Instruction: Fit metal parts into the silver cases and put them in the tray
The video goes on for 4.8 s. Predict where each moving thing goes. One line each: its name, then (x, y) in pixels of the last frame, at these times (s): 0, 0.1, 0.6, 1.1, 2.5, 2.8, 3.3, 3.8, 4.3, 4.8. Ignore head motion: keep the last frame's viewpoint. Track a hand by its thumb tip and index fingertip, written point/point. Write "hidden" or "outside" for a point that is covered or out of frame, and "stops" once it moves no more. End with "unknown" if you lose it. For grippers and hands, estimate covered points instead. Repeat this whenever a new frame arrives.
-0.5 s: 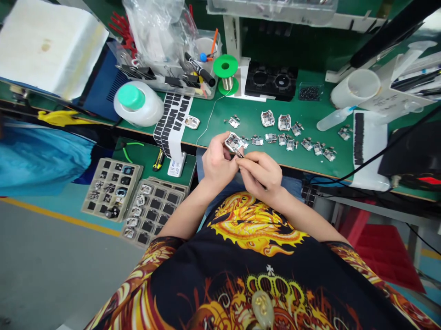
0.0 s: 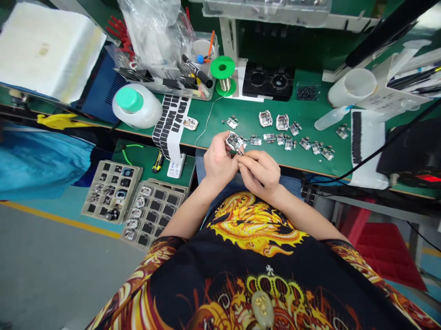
metal tweezers: (251, 170) (251, 170) (256, 171) (251, 170) (255, 169) (256, 170) (257, 136) (295, 150) stops
silver watch case: (234, 141) (233, 141) (235, 142) (233, 141) (236, 143) (233, 141) (204, 117) (202, 114) stops
silver watch case: (265, 118) (265, 118) (265, 118) (265, 118) (265, 118) (265, 118) (265, 118) (265, 118) (266, 118) (250, 130)
left hand: (239, 148)/(228, 135) (239, 148)/(229, 135) (239, 150)/(230, 135) (239, 148)/(229, 135) (241, 150)/(233, 137) (237, 148)/(230, 134) (213, 124)/(202, 112) (244, 120)/(235, 106) (268, 126)/(265, 115) (251, 142)/(251, 124)
right hand: (242, 166)/(234, 160) (242, 165)/(235, 160) (247, 166)/(238, 161) (244, 165)/(236, 161) (245, 161)/(237, 154) (246, 167)/(238, 159) (250, 132)/(245, 131) (287, 142)/(286, 132) (285, 142)/(283, 133) (284, 143)/(280, 136)

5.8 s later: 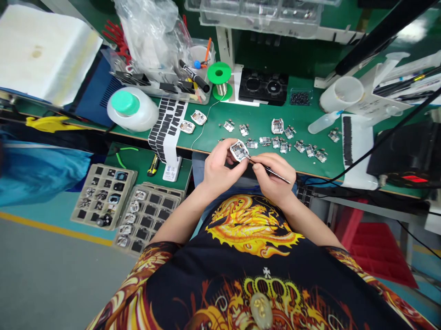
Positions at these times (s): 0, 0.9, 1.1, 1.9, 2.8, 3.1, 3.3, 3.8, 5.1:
metal tweezers: (269, 170) (273, 166) (273, 166) (266, 173) (255, 176) (257, 174) (256, 174) (261, 173) (265, 172)
right hand: (256, 165)/(250, 161) (259, 160)/(256, 157) (259, 160)/(255, 156) (252, 168)/(247, 163) (246, 172)/(239, 163) (246, 170)/(239, 163) (246, 171)/(239, 164) (252, 168)/(244, 162) (256, 168)/(248, 165)

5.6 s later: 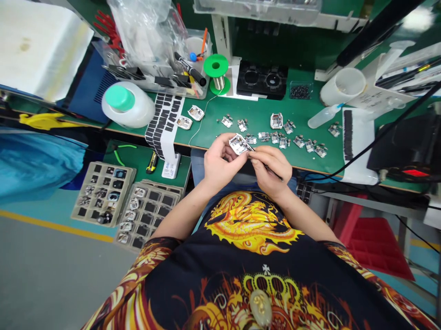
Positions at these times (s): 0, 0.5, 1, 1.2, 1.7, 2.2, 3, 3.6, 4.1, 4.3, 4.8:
metal tweezers: (264, 164) (262, 169) (249, 171) (246, 171) (254, 168) (255, 165) (301, 147) (314, 161) (313, 163) (291, 164) (267, 166)
silver watch case: (238, 144) (235, 142) (235, 142) (234, 138) (236, 141) (233, 140) (215, 131) (203, 125) stops
silver watch case: (276, 120) (276, 120) (276, 120) (276, 120) (276, 120) (276, 120) (276, 120) (281, 118) (270, 114) (258, 131) (246, 139)
left hand: (245, 153)/(239, 138) (239, 150)/(234, 135) (242, 145)/(231, 134) (243, 144)/(230, 133) (240, 146)/(232, 134) (238, 146)/(231, 135) (233, 126)/(226, 112) (276, 125)/(276, 118) (266, 126)/(273, 109) (255, 143)/(258, 125) (246, 150)/(245, 132)
right hand: (254, 160)/(248, 156) (251, 163)/(243, 161) (242, 165)/(233, 161) (241, 165)/(232, 161) (246, 162)/(238, 157) (249, 162)/(242, 153) (294, 138)/(289, 132) (303, 152)/(300, 146) (302, 155)/(300, 149) (277, 160)/(274, 152) (256, 161)/(248, 157)

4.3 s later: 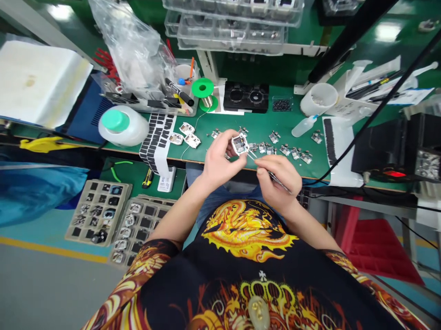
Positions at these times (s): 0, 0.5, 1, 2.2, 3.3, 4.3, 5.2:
metal tweezers: (271, 173) (251, 177) (247, 174) (257, 172) (262, 164) (263, 162) (245, 180)
silver watch case: (240, 145) (230, 152) (233, 149) (231, 151) (233, 155) stops
left hand: (241, 154)/(241, 139) (233, 162)/(230, 145) (236, 157)/(231, 141) (236, 158)/(226, 144) (239, 163)/(230, 147) stops
right hand: (259, 170)/(254, 164) (241, 172)/(233, 168) (239, 169)/(232, 164) (245, 166)/(239, 163) (250, 161)/(246, 157) (251, 157)/(247, 156) (240, 173)/(232, 166)

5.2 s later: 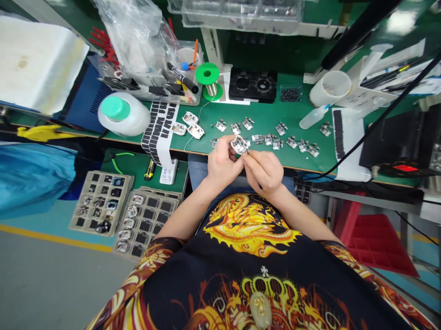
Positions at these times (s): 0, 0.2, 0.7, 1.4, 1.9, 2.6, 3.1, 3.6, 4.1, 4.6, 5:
metal tweezers: (253, 171) (256, 170) (259, 169) (255, 168) (260, 165) (265, 161) (264, 165) (262, 165) (268, 160) (266, 158) (257, 165)
left hand: (242, 153)/(236, 139) (243, 153)/(235, 139) (243, 155)/(237, 138) (242, 156)/(238, 140) (245, 154)/(238, 138) (251, 157)/(243, 142) (244, 153)/(236, 137) (244, 154)/(236, 138) (249, 151)/(235, 137) (247, 149)/(235, 135) (238, 151)/(232, 133)
right hand: (247, 165)/(239, 157) (248, 166)/(242, 157) (247, 164)/(240, 157) (246, 166)/(238, 159) (251, 161)/(244, 154) (256, 158)/(250, 153) (255, 161)/(248, 159) (253, 162)/(245, 159) (256, 154)/(253, 151) (256, 154)/(251, 151) (248, 161)/(240, 160)

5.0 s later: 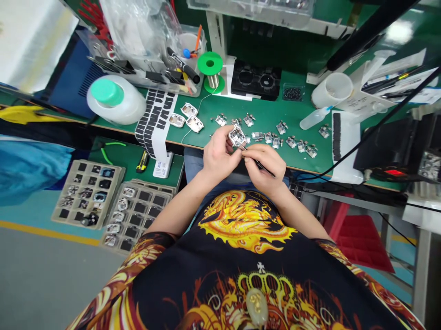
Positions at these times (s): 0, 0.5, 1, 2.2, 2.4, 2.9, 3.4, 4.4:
metal tweezers: (258, 163) (251, 165) (252, 165) (276, 141) (264, 138) (259, 129) stops
silver watch case: (195, 124) (195, 124) (195, 124) (195, 124) (195, 124) (195, 124) (195, 124) (177, 116)
silver watch case: (237, 137) (239, 136) (238, 138) (192, 134) (184, 141) hidden hidden hidden
left hand: (238, 147)/(234, 129) (239, 146)/(236, 130) (240, 145)/(235, 131) (203, 140)/(188, 126) (192, 147)/(177, 136) (202, 128)/(190, 114) (206, 127)/(194, 120) (184, 125)/(174, 122)
right hand: (248, 158)/(241, 157) (244, 160)/(239, 151) (245, 163)/(238, 152) (265, 138)/(264, 128) (251, 138)/(250, 127) (251, 128)/(249, 117) stops

